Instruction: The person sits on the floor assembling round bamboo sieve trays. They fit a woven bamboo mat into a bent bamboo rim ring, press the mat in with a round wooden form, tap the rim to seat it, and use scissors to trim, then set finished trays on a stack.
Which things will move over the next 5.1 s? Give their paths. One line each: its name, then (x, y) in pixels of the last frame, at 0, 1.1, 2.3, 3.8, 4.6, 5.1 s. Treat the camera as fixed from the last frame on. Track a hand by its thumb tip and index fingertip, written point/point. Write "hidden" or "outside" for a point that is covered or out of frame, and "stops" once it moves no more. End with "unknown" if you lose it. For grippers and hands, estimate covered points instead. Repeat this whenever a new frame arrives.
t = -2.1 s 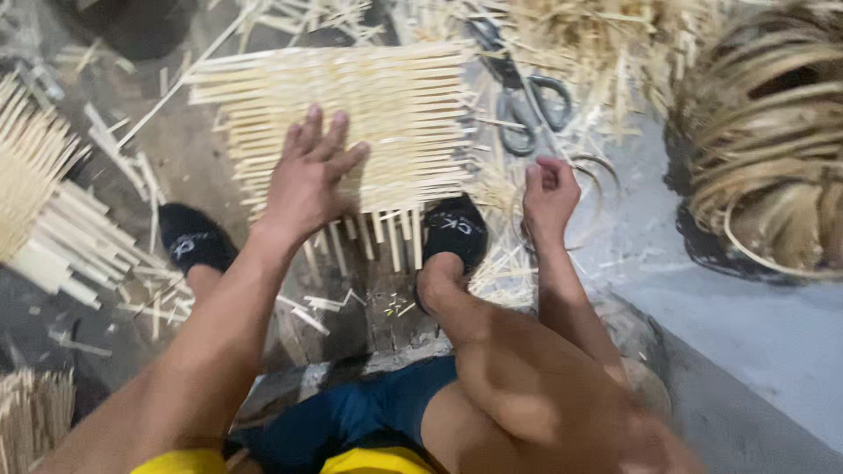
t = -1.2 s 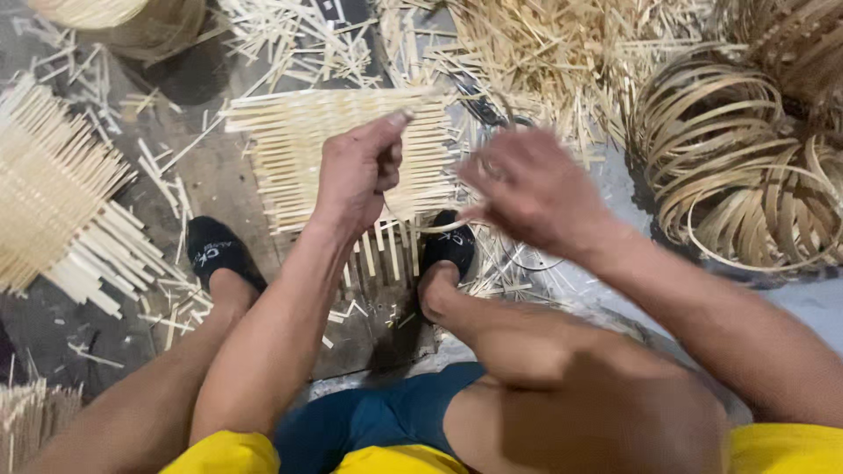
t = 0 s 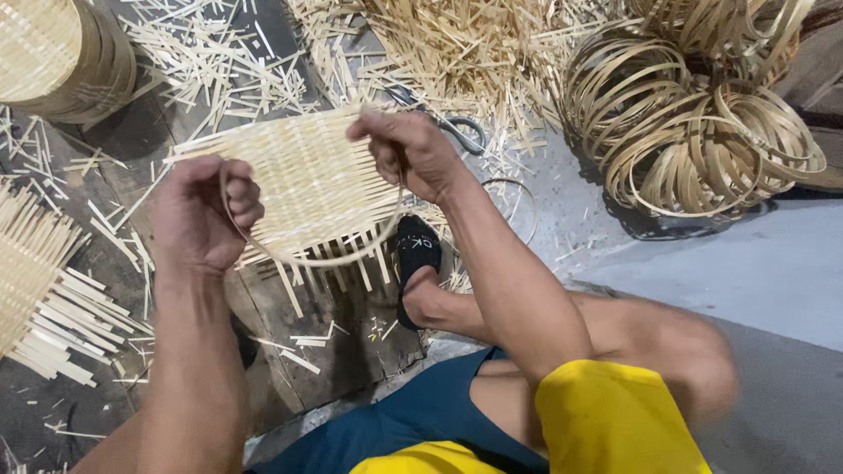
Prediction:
woven bamboo mat: (303, 182) (303, 182) (303, 182) (301, 158) (298, 172) (299, 171)
bamboo rim ring: (314, 198) (293, 165) (306, 174) (312, 168) (310, 181) (309, 182)
left hand: (216, 151)/(231, 170) (212, 146)/(227, 151) (258, 186)/(250, 182) (294, 127)/(296, 126) (296, 128)/(299, 146) (283, 113)/(292, 137)
right hand: (366, 114)/(352, 140) (362, 143)/(358, 139) (362, 154)/(365, 150) (320, 247)/(298, 203) (319, 131)/(316, 132) (319, 122)/(333, 149)

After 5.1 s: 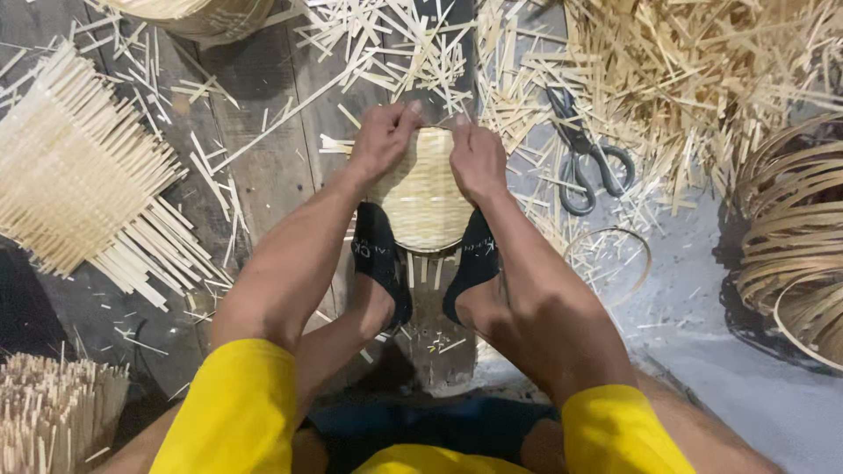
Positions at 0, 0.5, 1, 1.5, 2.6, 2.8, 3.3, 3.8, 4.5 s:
woven bamboo mat: (427, 188) (435, 186) (398, 142) (395, 143) (418, 129) (419, 133) (414, 133) (418, 125) (419, 136)
bamboo rim ring: (427, 190) (434, 179) (405, 193) (416, 195) (416, 186) (417, 191) (418, 190) (423, 181) (429, 190)
round wooden form: hidden hidden (404, 187) (417, 193) (417, 185) (418, 190) (420, 188) (427, 181) (432, 190)
large metal scissors: (582, 147) (582, 147) (578, 139) (567, 179) (597, 223) (664, 265) (577, 231) (516, 223) (504, 171)
left hand: (423, 97)/(419, 119) (455, 164)/(435, 118) (402, 261)/(402, 229) (454, 223)/(425, 163) (435, 227)/(436, 177) (430, 234)/(441, 185) (452, 222)/(427, 160) (465, 211)/(423, 153) (465, 223)/(436, 158)
right hand: (458, 114)/(456, 143) (736, 124)/(743, 148) (570, 184)/(579, 171) (558, 213)/(565, 200) (569, 235)/(569, 245) (599, 263)/(582, 251) (550, 242)/(565, 253) (513, 235)/(539, 219) (527, 196)/(546, 185)

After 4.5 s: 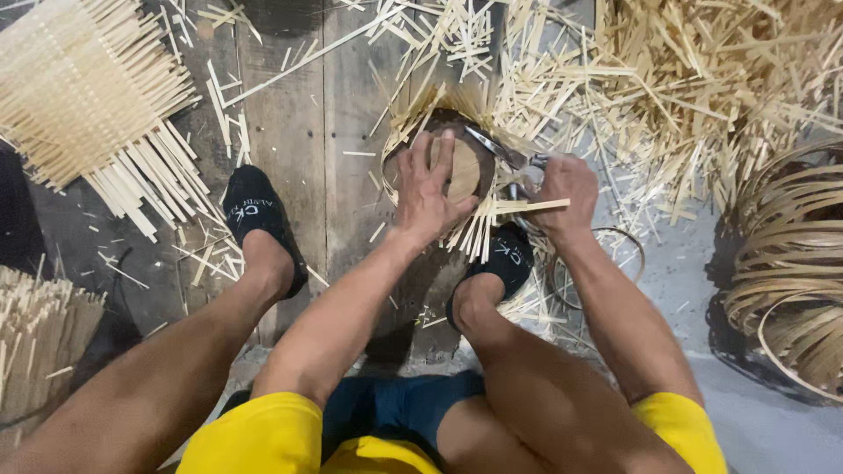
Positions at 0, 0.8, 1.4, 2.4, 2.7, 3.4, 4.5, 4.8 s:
woven bamboo mat: (437, 108) (436, 121) (408, 139) (422, 123) (433, 130) (457, 137) hidden hidden
bamboo rim ring: (439, 166) (442, 182) (438, 180) (434, 181) (434, 186) (437, 186) (426, 184) (428, 185)
round wooden form: (441, 166) (444, 179) (440, 182) (435, 180) (434, 186) (438, 186) (427, 185) (429, 186)
large metal scissors: (514, 161) (510, 154) (530, 166) (518, 154) (519, 166) (507, 165) (547, 158) (591, 149)
left hand: (469, 205)/(450, 133) (462, 210)/(469, 146) (434, 230)/(479, 181) (451, 218)/(449, 140) (427, 231)/(464, 161) (461, 215)/(442, 143) (424, 228)/(468, 185) (443, 166)/(428, 120)
right hand: (532, 191)/(553, 183) (527, 177)/(553, 165) (537, 181)/(561, 168) (530, 174)/(559, 152) (537, 169)/(557, 159) (516, 182)/(544, 163) (540, 170)/(558, 160) (554, 180)/(613, 163)

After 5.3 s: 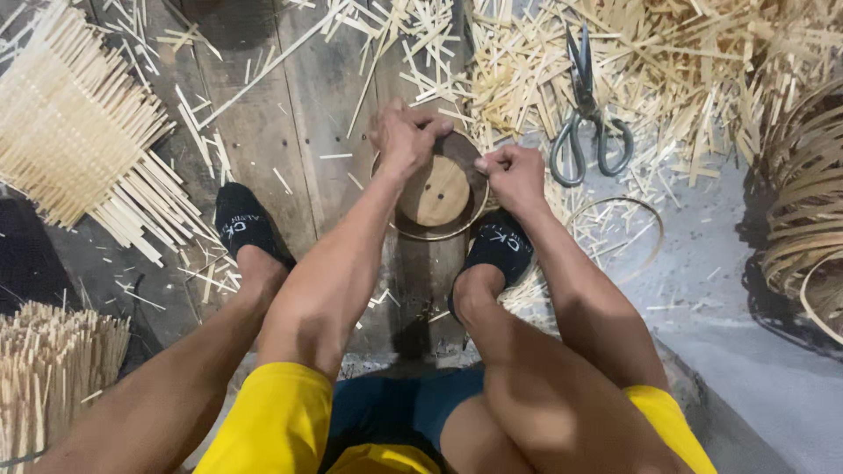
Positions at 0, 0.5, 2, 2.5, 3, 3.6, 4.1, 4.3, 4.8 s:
woven bamboo mat: hidden hidden (447, 146) (368, 140) (389, 65) outside outside stops
bamboo rim ring: (431, 183) (429, 181) (447, 145) (370, 140) (393, 65) outside outside stops
round wooden form: (432, 186) (432, 184) (458, 172) (518, 200) (498, 211) (501, 208) (467, 179) (426, 128) (438, 131)
woven bamboo mat: (63, 121) (63, 121) (63, 121) (63, 121) (63, 121) (63, 121) (63, 121) (63, 121) (52, 104)
left hand: (456, 120)/(440, 112) (386, 161)/(377, 156) (431, 173)/(424, 147) (318, 82)/(312, 99) (381, 155)/(389, 128) outside outside (171, 86)/(110, 35) (136, 107)/(127, 101)
right hand: (480, 160)/(484, 158) (482, 190)/(479, 190) (440, 192)/(473, 148) (556, 208)/(526, 185) (538, 210)/(509, 194) (537, 210)/(508, 196) (497, 176)/(481, 158) (447, 143)/(443, 123) (479, 164)/(470, 175)

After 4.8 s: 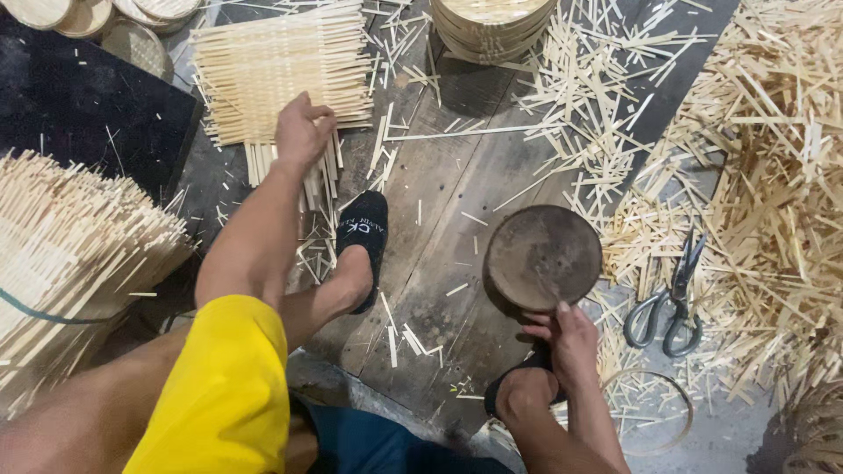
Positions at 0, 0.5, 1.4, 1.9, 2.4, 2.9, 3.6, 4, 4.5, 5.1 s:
woven bamboo mat: (281, 79) (181, 34) (539, 261) (544, 270) (528, 265) (548, 276) stops
bamboo rim ring: (645, 412) (645, 412) (645, 412) (645, 412) (632, 433) (718, 422) outside (585, 419) (576, 363) (567, 283)
left hand: (338, 115)/(332, 107) (238, 32)/(203, 4) (480, 235)/(471, 216) (498, 305)/(540, 283) (482, 317)/(530, 290) (646, 297)/(653, 291) (549, 288)/(544, 356) (547, 259)/(549, 292) (563, 243)/(533, 262) (515, 225)/(519, 209)
right hand: (564, 303)/(547, 305) (597, 301)/(581, 293) (580, 298)/(589, 287) (579, 303)/(589, 285) (575, 422)/(585, 425) (605, 449)/(620, 428) (511, 361)/(535, 360) (606, 323)/(629, 304) (661, 308)/(634, 330) (620, 296)/(624, 288)

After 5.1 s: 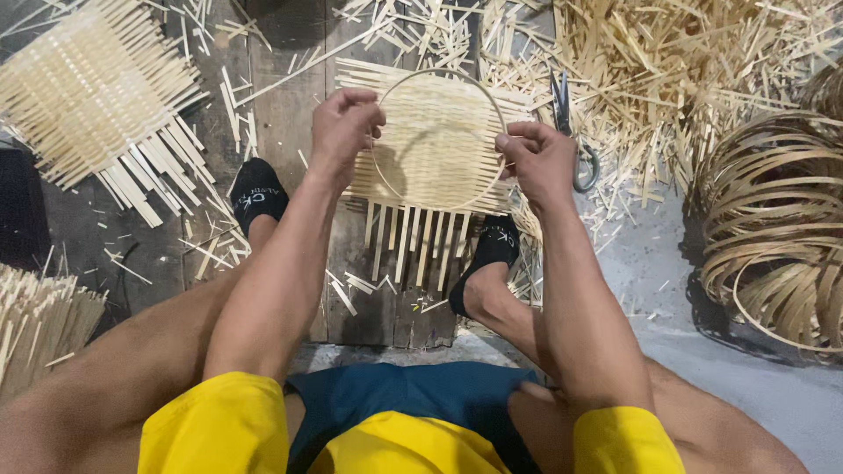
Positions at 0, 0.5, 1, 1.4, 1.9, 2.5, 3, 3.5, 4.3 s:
woven bamboo mat: (432, 142) (432, 142) (432, 142) (432, 142) (432, 142) (441, 145) (448, 144) (428, 158) (455, 107)
bamboo rim ring: (437, 140) (428, 147) (427, 148) (427, 153) (426, 152) (434, 142) (435, 146) (428, 142) (454, 101)
left hand: (379, 115)/(376, 99) (376, 142)/(369, 134) (373, 139)/(365, 132) (377, 144)/(371, 139) (376, 143)/(369, 137) (435, 113)/(434, 109) (440, 103)/(442, 96) (434, 108)/(435, 116) (448, 135)/(453, 107)
right hand: (501, 139)/(504, 133) (480, 153)/(485, 145) (476, 148)/(484, 142) (478, 157)/(485, 152) (478, 152)/(484, 148) (390, 223)/(399, 164) (393, 209)/(394, 169) (448, 114)/(451, 128) (599, 180)/(605, 182)

